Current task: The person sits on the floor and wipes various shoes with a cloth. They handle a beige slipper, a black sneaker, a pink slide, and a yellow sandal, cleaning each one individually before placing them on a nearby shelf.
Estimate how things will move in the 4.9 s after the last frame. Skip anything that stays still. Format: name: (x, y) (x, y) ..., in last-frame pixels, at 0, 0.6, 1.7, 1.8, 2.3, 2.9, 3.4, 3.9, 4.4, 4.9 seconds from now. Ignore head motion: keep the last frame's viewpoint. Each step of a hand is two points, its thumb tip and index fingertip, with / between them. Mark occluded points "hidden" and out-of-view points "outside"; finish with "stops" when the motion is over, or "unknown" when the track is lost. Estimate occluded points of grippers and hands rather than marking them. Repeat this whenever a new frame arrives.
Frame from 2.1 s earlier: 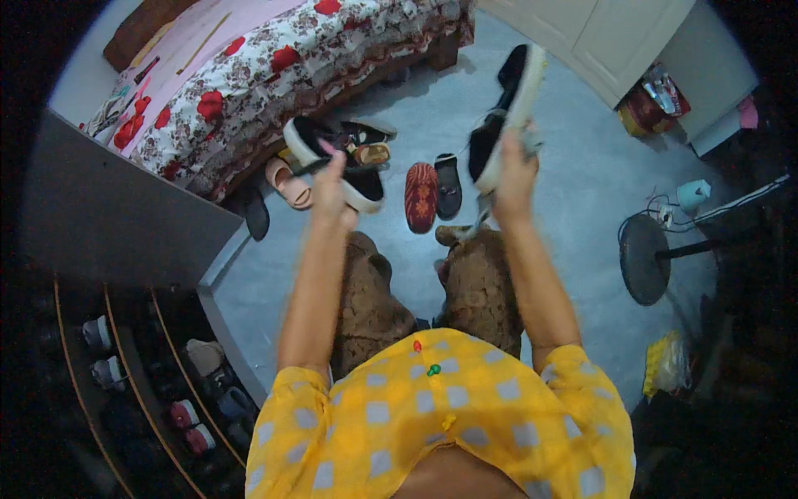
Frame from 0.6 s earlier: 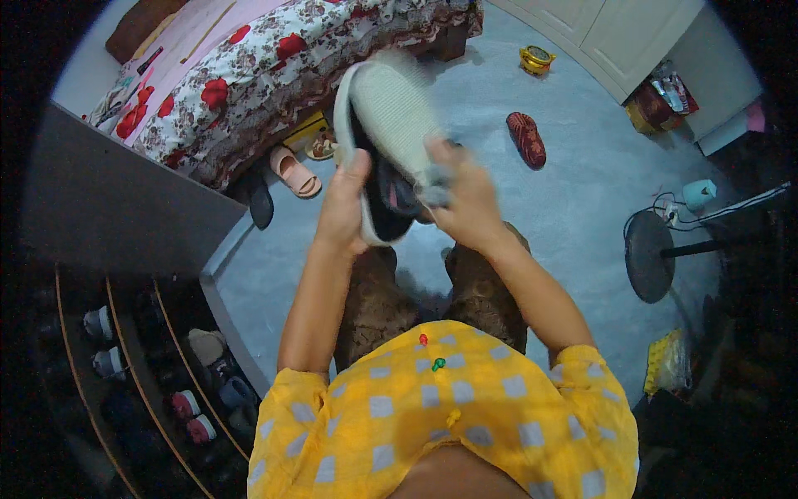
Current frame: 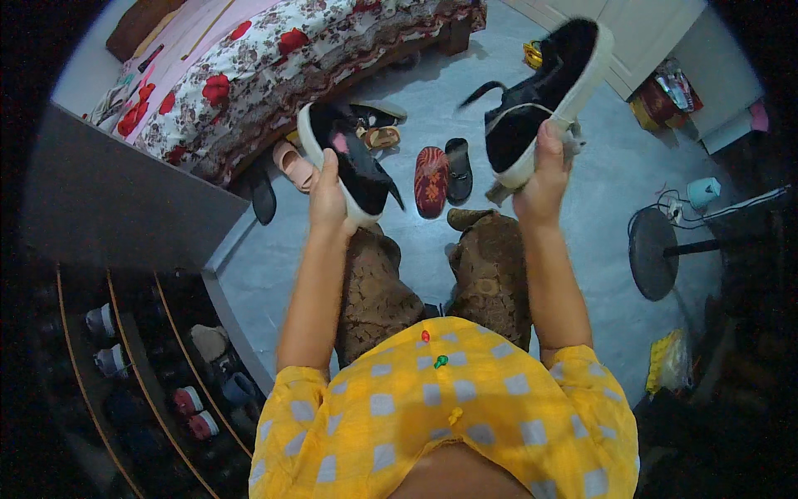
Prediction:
black sneaker with white sole: (347, 160) (344, 152) (377, 139) (384, 142) (393, 159) (314, 201) (244, 284) (223, 302) (198, 304) (197, 304)
black sneaker with white sole: (546, 100) (493, 124) (431, 109) (422, 125) (417, 134) (300, 151) (222, 279) (205, 304) (185, 301) (187, 297)
grey cloth: (569, 140) (524, 136) (456, 185) (446, 192) (458, 168) (363, 169) (321, 267) (312, 282) (293, 294) (286, 305)
left hand: (336, 146)/(354, 135) (351, 152)/(357, 148) (368, 158)/(380, 136) (390, 159)/(401, 135) (404, 183)/(387, 137) (295, 183)/(303, 148) (223, 281)/(231, 271) (206, 305)/(212, 303) (190, 303)/(191, 315) (226, 293)/(218, 296)
right hand: (511, 137)/(505, 122) (488, 145)/(485, 136) (448, 194)/(487, 136) (417, 200)/(452, 142) (427, 186)/(442, 143) (339, 190)/(336, 155) (319, 280)/(301, 256) (310, 299)/(302, 276) (299, 285)/(290, 282) (293, 297)/(282, 294)

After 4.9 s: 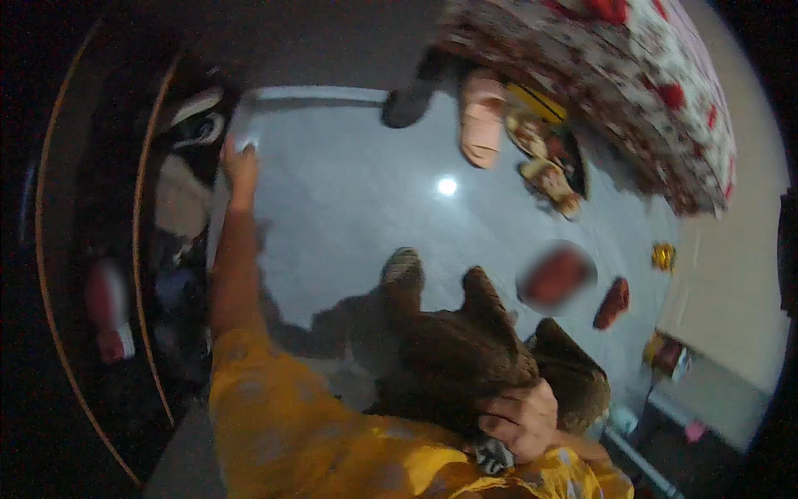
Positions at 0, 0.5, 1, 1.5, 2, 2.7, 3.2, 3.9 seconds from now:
grey cloth: (494, 455) (527, 460) (530, 455) (584, 451) (595, 418) (604, 406) (608, 392) (608, 387)
nested pair of pink slides: (481, 119) (481, 119) (481, 119) (481, 119) (481, 119) (486, 119) (484, 119) (494, 129)
left hand: (251, 145)/(237, 137) (409, 268)/(410, 264) (414, 294)/(412, 286) (410, 310)/(407, 300) (441, 231)/(434, 219) (477, 155)/(477, 132) (476, 149)/(479, 119) (528, 169)/(545, 146)
right hand: (488, 431)/(486, 426) (527, 450)/(520, 429) (524, 449)/(550, 436) (569, 452)/(598, 436) (580, 420)/(595, 402) (587, 408)/(600, 387) (590, 396)/(604, 372) (592, 392)/(604, 368)

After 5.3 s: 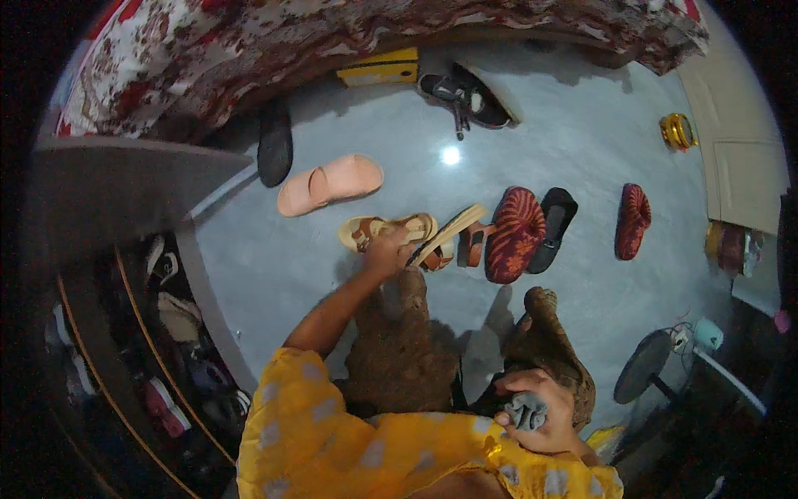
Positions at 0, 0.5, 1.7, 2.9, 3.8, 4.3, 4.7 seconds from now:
grey cloth: (526, 410) (521, 409) (589, 480) (624, 461) (668, 408) outside (544, 496)
nested pair of pink slides: (330, 185) (337, 178) (585, 438) (555, 454) (549, 436) (532, 441) (535, 467)
left hand: (412, 247)/(405, 231) (318, 189)/(315, 163) (510, 397)/(519, 384) (536, 442)/(556, 408) (520, 449)/(549, 417) (528, 450)/(548, 426) (537, 439)/(553, 411)
right hand: (496, 419)/(508, 387) (494, 414)/(505, 387) (579, 493)/(658, 441) (599, 475)/(671, 435) (656, 414)/(676, 383) (540, 490)/outside (547, 478)/outside

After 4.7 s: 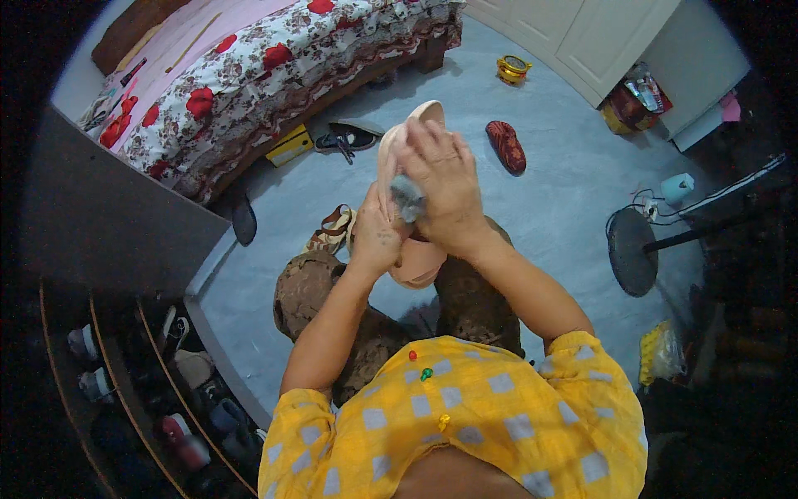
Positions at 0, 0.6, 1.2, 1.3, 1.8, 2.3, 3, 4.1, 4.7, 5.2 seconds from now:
grey cloth: (407, 197) (429, 133) (477, 126) (479, 127) (452, 133) (461, 89) (398, 171) (366, 209) (418, 156) (424, 155)
nested pair of pink slides: (409, 210) (425, 210) (428, 211) (429, 212) (406, 192) (412, 206) (377, 193) (347, 162) (364, 169) (363, 171)
left hand: (412, 209)/(400, 183) (410, 230)/(404, 191) (411, 233)/(408, 198) (411, 233)/(409, 197) (398, 213)/(396, 175) (403, 226)/(407, 186) (365, 190)/(371, 172) (349, 180)/(336, 163) (360, 175)/(355, 155) (305, 180)/(355, 137)
right hand: (406, 194)/(403, 143) (406, 145)/(424, 127) (463, 110)/(453, 125) (471, 111)/(464, 122) (425, 136)/(430, 99) (445, 81)/(438, 60) (390, 190)/(392, 128) (361, 215)/(365, 166) (392, 167)/(402, 150) (411, 156)/(390, 175)

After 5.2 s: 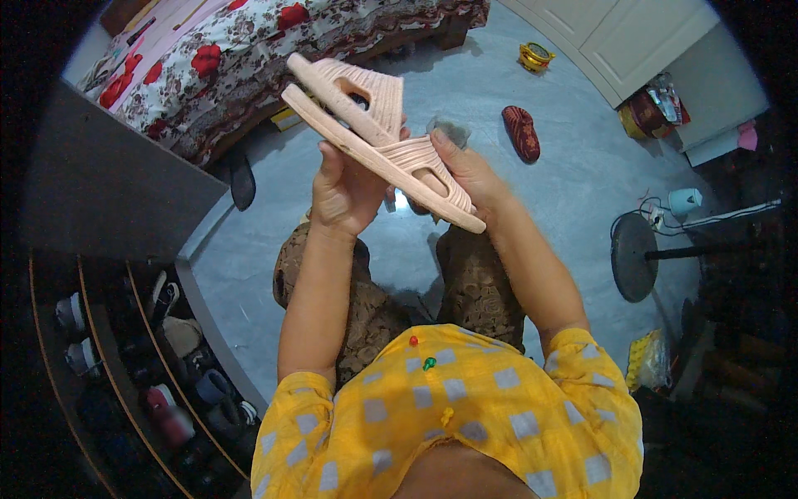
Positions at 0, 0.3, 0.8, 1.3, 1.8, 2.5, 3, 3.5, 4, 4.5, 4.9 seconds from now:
grey cloth: (449, 132) (441, 145) (487, 84) (454, 87) (431, 90) (456, 101) (502, 90) (464, 68) (452, 103) (471, 77) (396, 146)
nested pair of pink slides: (380, 141) (377, 148) (410, 168) (424, 184) (414, 194) (422, 190) (429, 178) (436, 187) (424, 174) (448, 155) (431, 144)
left hand: (316, 146)/(374, 104) (311, 139)/(370, 108) (353, 143)/(417, 131) (375, 133)/(416, 127) (390, 135)/(409, 124) (373, 123)/(410, 122) (396, 142)/(438, 146) (420, 163)/(435, 139) (419, 159)/(407, 124) (448, 194)/(420, 125) (443, 189)/(411, 147)
right hand: (435, 131)/(409, 148) (426, 142)/(402, 155) (456, 78)/(450, 61) (420, 95)/(421, 92) (403, 104)/(407, 96) (428, 108)/(425, 95) (472, 89)/(479, 72) (437, 80)/(438, 63) (436, 112)/(436, 74) (451, 90)/(451, 78) (405, 149)/(397, 126)

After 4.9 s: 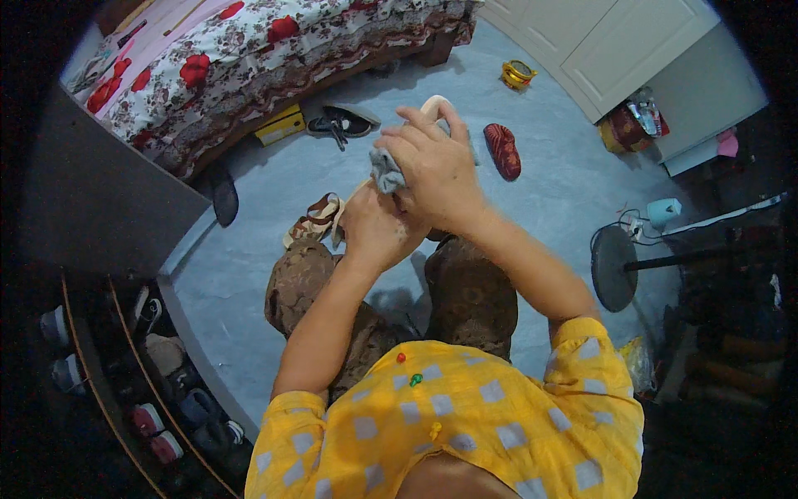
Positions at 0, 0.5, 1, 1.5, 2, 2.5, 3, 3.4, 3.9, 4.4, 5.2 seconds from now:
grey cloth: (388, 170) (474, 88) (442, 151) (449, 205) (417, 231) (420, 233) (399, 264) (493, 185) (452, 169) (523, 86) (503, 144)
nested pair of pink slides: (421, 168) (427, 191) (401, 189) (374, 181) (358, 178) (365, 152) (364, 160) (367, 160) (396, 178) (439, 206) (417, 187)
left hand: (432, 212)/(401, 170) (433, 200)/(408, 150) (385, 168)/(387, 154) (334, 150)/(374, 139) (313, 151)/(348, 137) (312, 148)/(362, 141) (345, 155)/(365, 147) (334, 156)/(361, 143) (372, 185)/(404, 172) (418, 222)/(432, 185) (373, 185)/(406, 178)
right hand: (396, 173)/(390, 150) (449, 87)/(442, 87) (433, 163)/(427, 122) (426, 210)/(421, 156) (382, 241)/(393, 182) (418, 222)/(402, 186) (402, 247)/(384, 227) (457, 202)/(465, 153) (427, 175)/(440, 125) (506, 74)/(497, 60) (502, 136)/(502, 110)

